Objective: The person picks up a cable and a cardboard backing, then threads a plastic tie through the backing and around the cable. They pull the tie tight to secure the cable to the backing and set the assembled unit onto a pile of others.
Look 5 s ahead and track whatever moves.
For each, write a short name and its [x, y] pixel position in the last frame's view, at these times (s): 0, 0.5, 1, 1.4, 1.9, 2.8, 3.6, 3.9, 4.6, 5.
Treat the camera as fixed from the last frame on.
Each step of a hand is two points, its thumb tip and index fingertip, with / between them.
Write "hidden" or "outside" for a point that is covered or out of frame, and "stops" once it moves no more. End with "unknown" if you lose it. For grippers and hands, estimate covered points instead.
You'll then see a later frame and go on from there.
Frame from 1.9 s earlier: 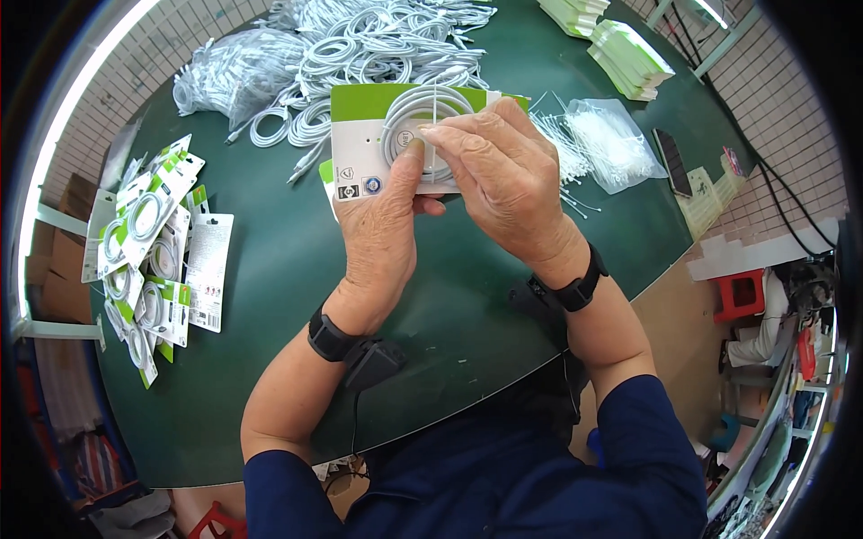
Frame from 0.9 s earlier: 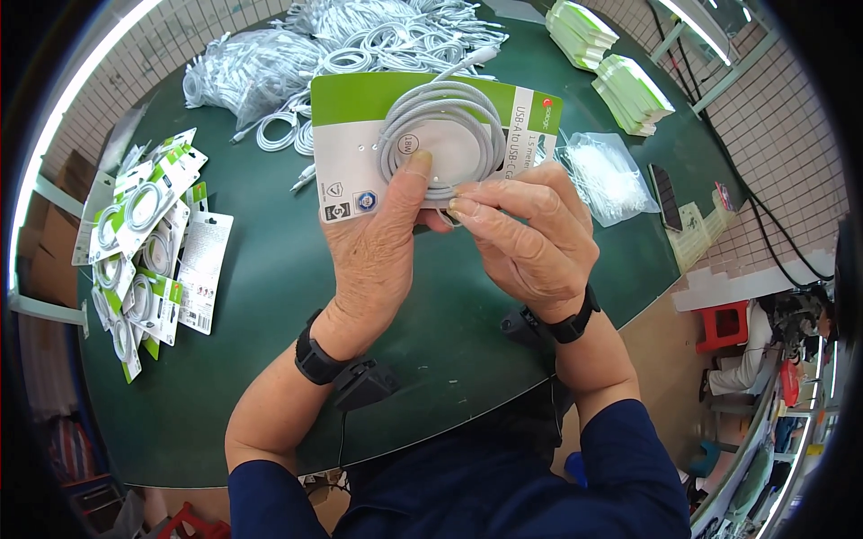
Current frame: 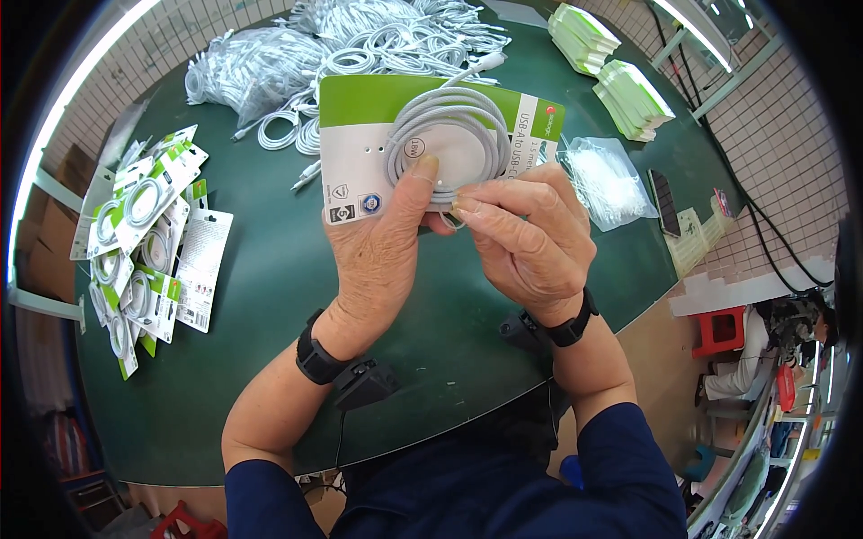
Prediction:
green and white backing card: [437, 148] [436, 147] [438, 152] [439, 162] [445, 162] [463, 163] [477, 176] [473, 167] [462, 179] [461, 199]
coiled white USB cable: [446, 143] [446, 143] [451, 145] [447, 155] [449, 154] [461, 161] [478, 177] [483, 173] [460, 166] [462, 208]
white zip tie: [450, 220] [449, 220] [448, 212] [442, 216] [443, 214] [435, 219] [451, 230] [472, 218] [453, 206] [454, 240]
left hand: [428, 159]/[410, 132] [425, 159]/[409, 134] [433, 165]/[420, 144] [428, 175]/[421, 160] [430, 172]/[422, 158] [444, 170]/[424, 126] [457, 180]/[442, 144] [463, 178]/[452, 155] [455, 179]/[445, 158] [452, 223]/[443, 190]
right hand: [461, 208]/[465, 204] [459, 210]/[462, 210] [461, 197]/[463, 192] [453, 205]/[448, 197] [460, 201]/[453, 196] [540, 132]/[537, 110] [498, 211]/[481, 175] [489, 208]/[480, 162] [439, 217]/[444, 165] [462, 181]/[457, 171]

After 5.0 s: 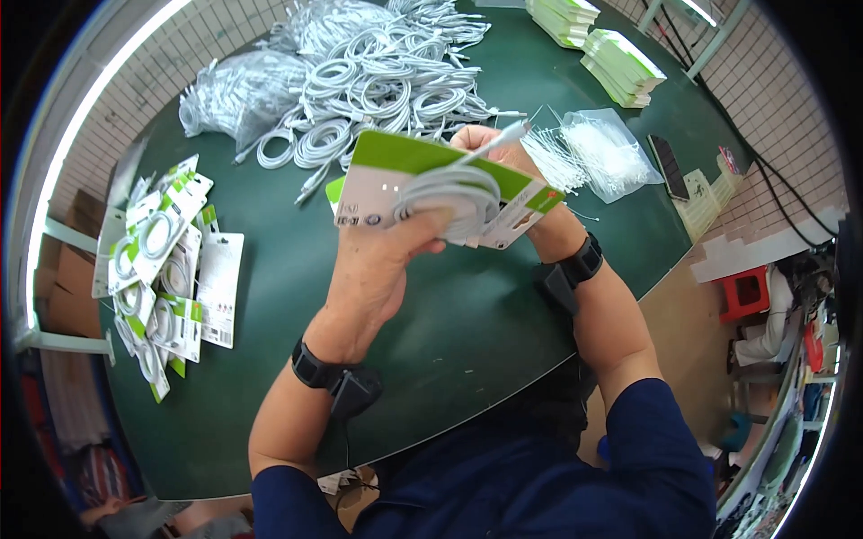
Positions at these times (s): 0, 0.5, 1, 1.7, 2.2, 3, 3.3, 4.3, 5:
green and white backing card: [445, 191] [401, 230] [383, 183] [391, 248] [385, 257] [380, 260] [379, 256] [371, 253] [369, 251]
coiled white USB cable: [448, 199] [403, 243] [374, 188] [377, 261] [381, 263] [383, 259] [377, 259] [372, 260] [368, 260]
white zip tie: [448, 232] [417, 211] hidden hidden hidden hidden hidden hidden hidden
left hand: [439, 216]/[427, 185] [398, 236]/[386, 214] [357, 207]/[337, 182] [365, 260]/[358, 228] [367, 257]/[368, 239] unknown
right hand: [446, 173]/[441, 164] [426, 193]/[432, 193] [436, 161]/[433, 143] [418, 224]/[414, 203] [404, 231]/[399, 211] [387, 251]/[374, 220] [391, 245]/[366, 223] [390, 252]/[381, 234] [389, 255]/[381, 239]

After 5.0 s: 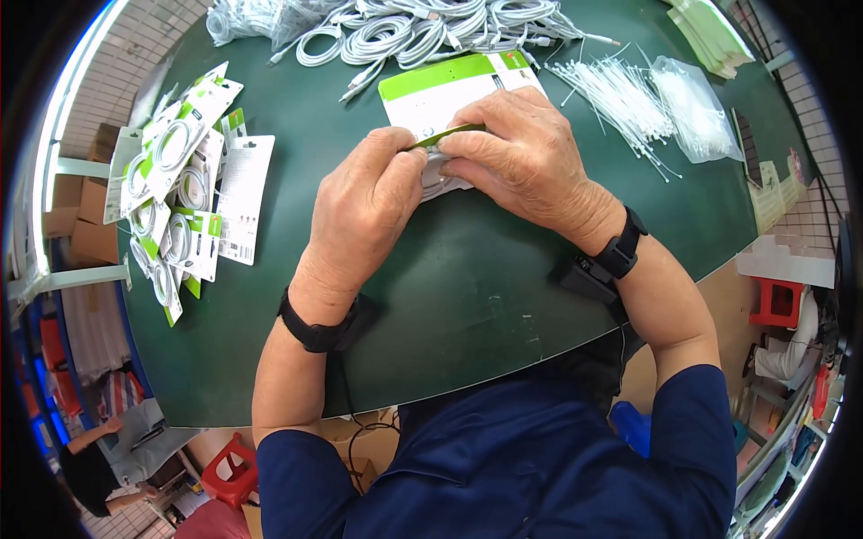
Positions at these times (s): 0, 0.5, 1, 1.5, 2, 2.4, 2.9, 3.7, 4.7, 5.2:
green and white backing card: [438, 159] [454, 158] [464, 157] [518, 167] [539, 186] [543, 188] [539, 184] stops
coiled white USB cable: [436, 170] [434, 176] [440, 176] [493, 179] [520, 195] [524, 197] [516, 195] stops
white zip tie: hidden hidden hidden hidden [612, 57] [561, 79] [519, 105] [500, 133] [494, 121] [488, 120]
left hand: [412, 169]/[417, 157] [404, 176]/[410, 162] [409, 176]/[415, 166] [459, 176]/[470, 167] [481, 195]/[488, 186] [483, 198]/[494, 190] [478, 197]/[490, 187] stops
right hand: [460, 168]/[455, 146] [536, 78]/[545, 57] [583, 97]/[580, 88] [589, 90]/[585, 88] [594, 82]/[594, 81] [559, 69]/[559, 78] [509, 102]/[517, 114] [491, 131]/[503, 137] [485, 131]/[494, 138] [482, 136]/[491, 142]

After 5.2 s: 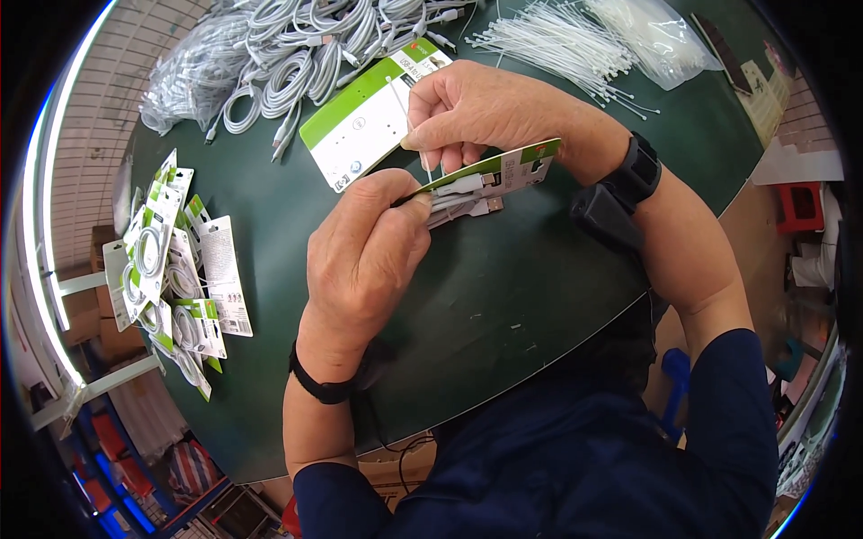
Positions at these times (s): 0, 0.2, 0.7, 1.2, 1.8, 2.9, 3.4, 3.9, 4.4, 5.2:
green and white backing card: [480, 180] [480, 180] [485, 183] [485, 183] [454, 183] [443, 215] [447, 220] [450, 221] [451, 222] [447, 210]
coiled white USB cable: [453, 203] [453, 203] [456, 204] [457, 204] [432, 206] [432, 206] [437, 212] [441, 213] [444, 214] [436, 208]
white zip tie: [410, 128] [415, 164] [460, 226] [468, 236] [445, 142] [396, 130] [385, 140] [380, 156] [392, 147] [399, 184]
right hand: [409, 147]/[423, 149] [415, 171]/[427, 168] [413, 156]/[417, 166] [413, 166]/[421, 167] [423, 129]/[421, 121] [398, 148]/[403, 138] [391, 155]/[397, 140] [382, 162]/[394, 150] [395, 149]/[407, 135] [411, 172]/[385, 175]

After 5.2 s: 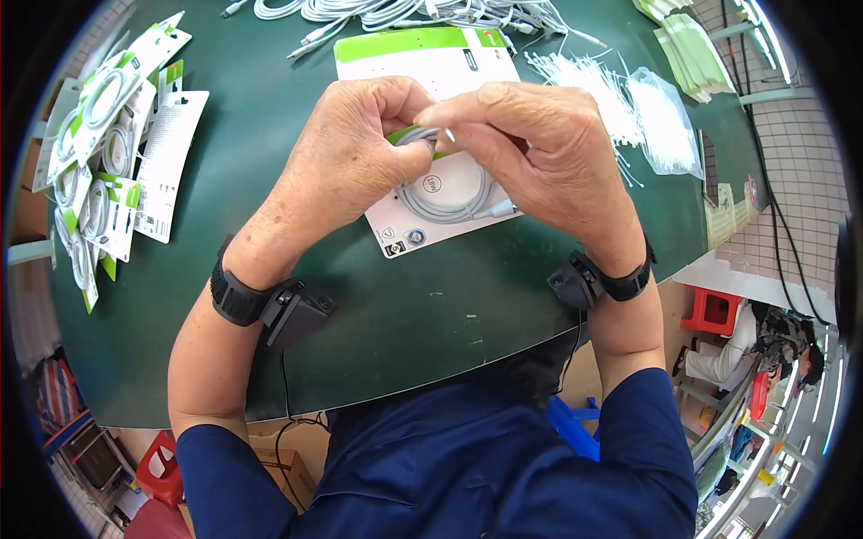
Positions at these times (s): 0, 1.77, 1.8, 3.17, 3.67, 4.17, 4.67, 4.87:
green and white backing card: [452, 182] [448, 160] [448, 160] [452, 161] [478, 138] [483, 151] [482, 175] [483, 190]
coiled white USB cable: [442, 175] [434, 158] [434, 158] [433, 157] [444, 144] [452, 155] [452, 177] [443, 194]
white zip tie: hidden hidden hidden [462, 201] [478, 192] [484, 207] [474, 225] hidden
white zip tie: [448, 132] [454, 132] [454, 132] [436, 119] [449, 101] [460, 114] [458, 134] [459, 123]
left hand: [427, 146]/[429, 138] [404, 129]/[437, 106] [404, 129]/[437, 106] [406, 130]/[436, 108] [408, 116]/[442, 85] [413, 126]/[450, 101] [412, 154]/[464, 121] [409, 167]/[486, 120]
right hand: [462, 128]/[444, 116] [470, 137]/[500, 147] [469, 136]/[499, 146] [504, 99]/[504, 83] [493, 171]/[481, 83] [528, 142]/[491, 81] [468, 121]/[471, 101] [477, 104]/[478, 94]

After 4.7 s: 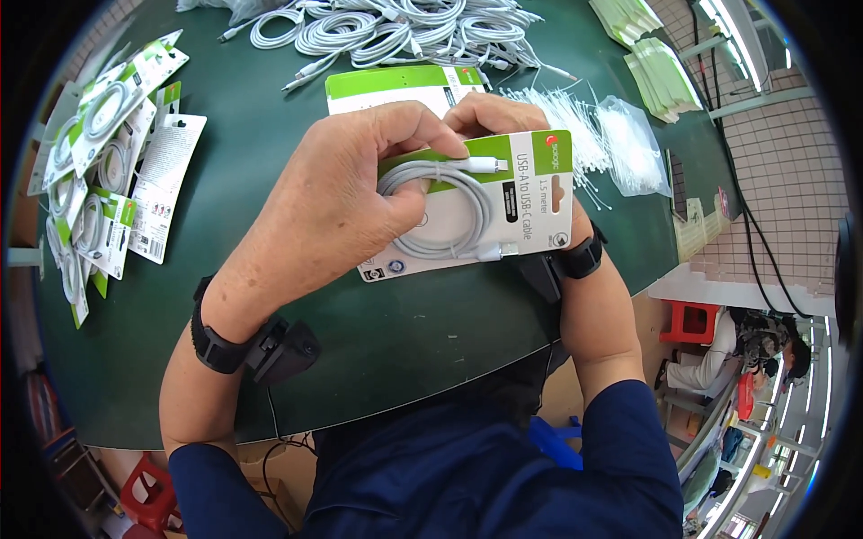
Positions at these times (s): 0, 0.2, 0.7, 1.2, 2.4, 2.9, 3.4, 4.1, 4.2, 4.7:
green and white backing card: [461, 206] [462, 220] [456, 222] [463, 223] [402, 110] [402, 116] [414, 120] [442, 100] [440, 101] [434, 108]
coiled white USB cable: [434, 209] [426, 225] [427, 225] [440, 225] [395, 140] [396, 152] [407, 148] [437, 124] [431, 126] [425, 129]
white zip tie: [454, 252] hidden hidden hidden [434, 170] [433, 187] hidden hidden hidden hidden
left hand: [398, 187]/[445, 157] [396, 199]/[464, 156] [408, 223]/[456, 194] [410, 214]/[448, 195] [402, 125]/[415, 87] [401, 124]/[405, 98] [403, 115]/[410, 91] [422, 181]/[454, 158] [415, 178]/[441, 159] [389, 181]/[418, 166]
right hand: [448, 156]/[451, 137] [456, 139]/[457, 130] [450, 146]/[450, 141] [447, 158]/[448, 152] [423, 135]/[409, 100] [417, 139]/[410, 98] [432, 123]/[427, 94] [454, 97]/[451, 77] [449, 99]/[445, 77] [437, 106]/[431, 85]

